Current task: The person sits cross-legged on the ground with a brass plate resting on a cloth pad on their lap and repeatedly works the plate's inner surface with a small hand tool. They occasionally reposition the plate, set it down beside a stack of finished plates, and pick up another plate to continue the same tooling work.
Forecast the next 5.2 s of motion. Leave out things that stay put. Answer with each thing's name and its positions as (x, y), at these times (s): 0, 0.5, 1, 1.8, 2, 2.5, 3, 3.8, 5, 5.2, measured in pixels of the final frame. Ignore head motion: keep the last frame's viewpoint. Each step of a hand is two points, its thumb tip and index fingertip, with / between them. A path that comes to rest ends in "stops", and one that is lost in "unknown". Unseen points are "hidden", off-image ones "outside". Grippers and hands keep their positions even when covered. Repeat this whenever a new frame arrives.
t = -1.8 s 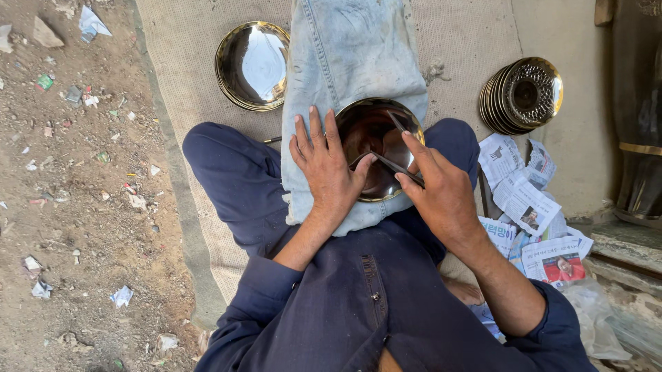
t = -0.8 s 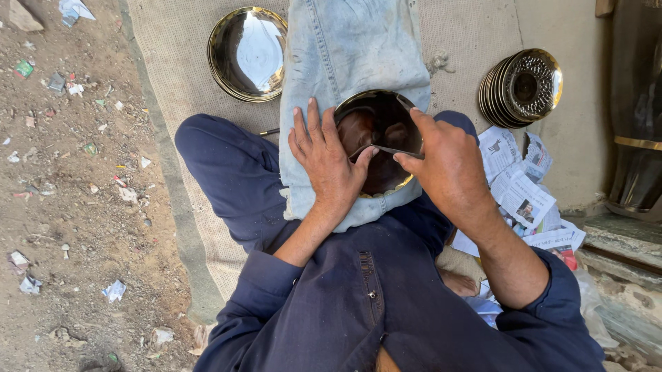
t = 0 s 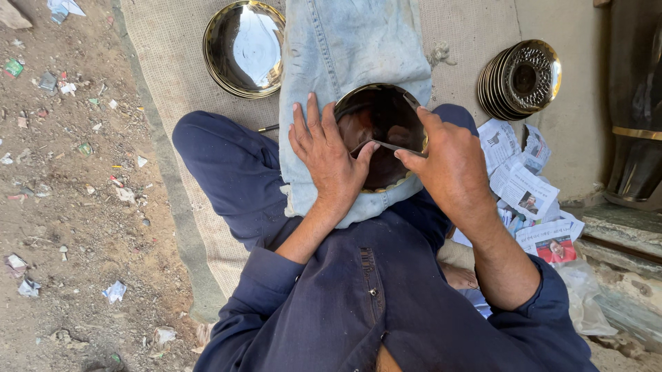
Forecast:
dark metal divider compass: (416, 132) (413, 129) (412, 130) (383, 125) (384, 124) (383, 127) (382, 127) (387, 131) (396, 134) (389, 132)
right hand: (396, 157)/(421, 109) (397, 157)/(419, 103) (395, 155)/(420, 107) (386, 141)/(359, 106) (386, 139)/(360, 106) (384, 139)/(358, 110) (383, 141)/(358, 113) (391, 151)/(371, 110) (394, 158)/(401, 93) (399, 134)/(370, 81)

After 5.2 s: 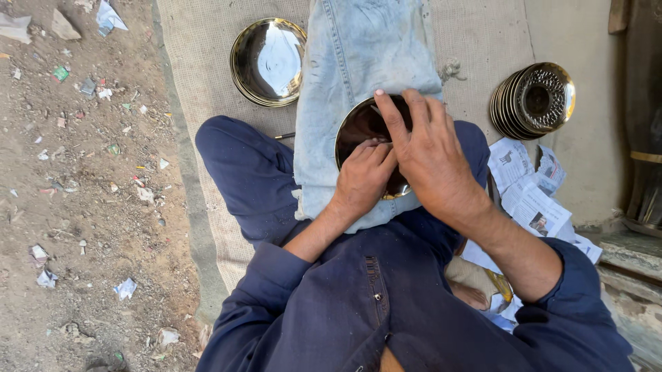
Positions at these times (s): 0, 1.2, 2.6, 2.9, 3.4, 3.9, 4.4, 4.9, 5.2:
dark metal divider compass: (399, 139) (404, 132) (393, 127) (408, 131) (406, 133) (405, 138) (411, 139) stops
left hand: (393, 164)/(400, 145) (383, 156)/(397, 142) (350, 128)/(338, 135) (348, 159)/(341, 170) (359, 114)/(348, 121) (347, 144)/(336, 155) (346, 167)/(338, 179) (351, 136)/(340, 146) (345, 159)/(336, 170)
right hand: (409, 142)/(382, 89) (435, 102)/(428, 46) (409, 133)/(364, 113) (406, 157)/(385, 105) (404, 151)/(377, 110) (403, 158)/(380, 113) (404, 161)/(392, 109) stops

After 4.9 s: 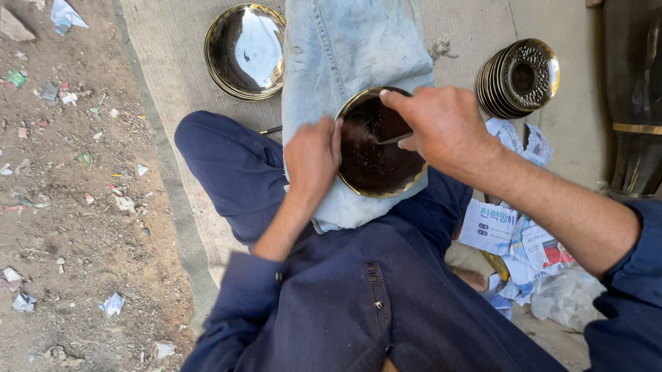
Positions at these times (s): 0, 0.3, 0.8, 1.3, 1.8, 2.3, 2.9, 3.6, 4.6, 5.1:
dark metal divider compass: (409, 122) (406, 123) (409, 124) (408, 123) (401, 124) (407, 127) (413, 130) (464, 172) (450, 174) (456, 168)
left hand: (342, 124)/(331, 135) (337, 148)/(328, 161) (337, 152)/(328, 168) (347, 110)/(333, 121) (350, 109)/(334, 118) (336, 155)/(326, 171) (338, 167)/(332, 185) outside/(527, 371) (473, 318)/(491, 317) (255, 200)/(211, 194)
right hand: (401, 144)/(382, 94) (400, 148)/(380, 95) (402, 150)/(390, 94) (399, 147)/(385, 94) (397, 151)/(377, 98) (398, 152)/(387, 98) (401, 154)/(401, 99) (455, 172)/(469, 162) (438, 169)/(457, 162) (449, 167)/(453, 158)

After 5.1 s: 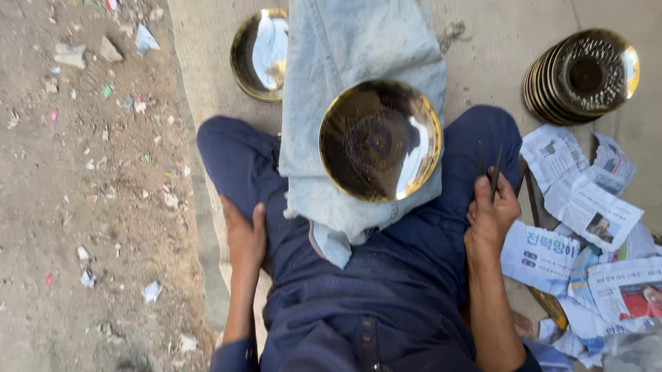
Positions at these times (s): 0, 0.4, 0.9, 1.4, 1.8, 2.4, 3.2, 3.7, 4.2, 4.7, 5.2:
dark metal divider compass: (490, 179) (440, 218) (379, 234) (380, 230) (379, 229) (435, 159) (412, 151) (411, 153) (410, 148) (418, 125) (412, 126)
left hand: (262, 201)/(219, 190) (360, 248)/(369, 176) (392, 219)/(405, 206) (391, 204)/(401, 193) (391, 201)/(402, 189) (379, 156)/(328, 91) (384, 153)/(328, 95) (383, 152)/(329, 96) (384, 153)/(330, 96) stops
right hand: (479, 176)/(489, 168) (408, 219)/(452, 181) (372, 235)/(373, 227) (366, 233)/(361, 242) (367, 232)/(359, 238) (421, 180)/(449, 126) (405, 173)/(411, 117) (405, 176)/(410, 121) (403, 173)/(405, 109) (404, 148)/(406, 88) (396, 154)/(405, 92)

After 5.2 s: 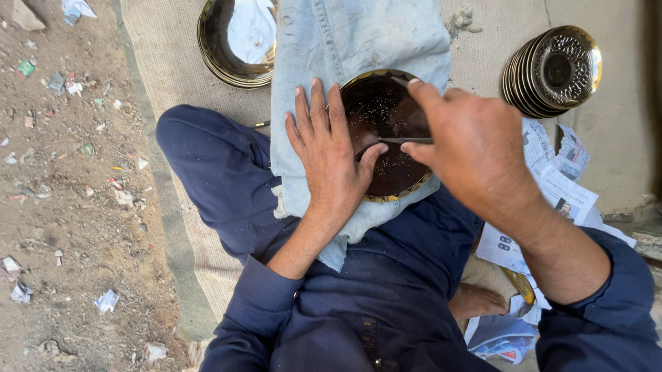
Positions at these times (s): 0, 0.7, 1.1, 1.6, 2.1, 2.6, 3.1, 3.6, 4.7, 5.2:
dark metal divider compass: (420, 122) (400, 150) (397, 149) (390, 143) (404, 114) (406, 115) (396, 125) (406, 117) stops
left hand: (385, 150)/(335, 83) (384, 163)/(387, 155) (385, 159)/(388, 154) (376, 152)/(391, 108) (339, 123)/(325, 117) (336, 125)/(323, 126) (336, 103)/(327, 106) (329, 132)/(320, 148) (349, 83)/(331, 95) (347, 87)/(328, 99)
right hand: (401, 151)/(414, 85) (384, 147)/(400, 164) (382, 140)/(400, 160) (388, 149)/(388, 148) (398, 92)/(410, 90) (404, 93)/(420, 93) (409, 157)/(374, 102) (407, 146)/(383, 82) (402, 142)/(410, 91) (401, 143)/(410, 92)

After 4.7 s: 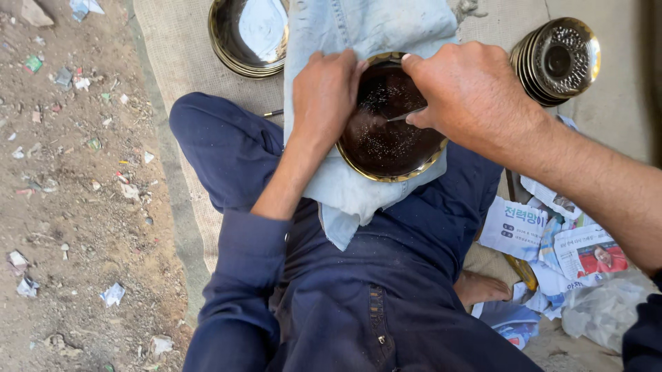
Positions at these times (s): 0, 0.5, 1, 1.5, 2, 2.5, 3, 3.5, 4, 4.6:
shiny brass plate: (392, 118) (392, 118) (390, 117) (389, 118) (390, 118) (394, 118) (394, 119) (419, 134) (508, 24) (457, 31)
dark metal divider compass: (418, 99) (416, 99) (416, 98) (414, 98) (420, 97) (421, 98) (454, 159) (444, 224) stops
left hand: (361, 65)/(343, 78) (359, 69)/(340, 82) (347, 103)/(330, 117) (338, 124)/(327, 142) (341, 115)/(328, 137) (355, 73)/(339, 90) (341, 135)/(333, 163) (366, 136)/(355, 155) (248, 134)/(212, 114) (236, 50)/(200, 58)
right hand: (412, 121)/(421, 70) (411, 122)/(420, 72) (409, 121)/(420, 72) (409, 124)/(417, 72) (410, 123)/(420, 73) (409, 123)/(424, 77) (436, 171)/(463, 129) (464, 194)/(475, 167) (514, 51)/(507, 53) (490, 109)/(490, 96)

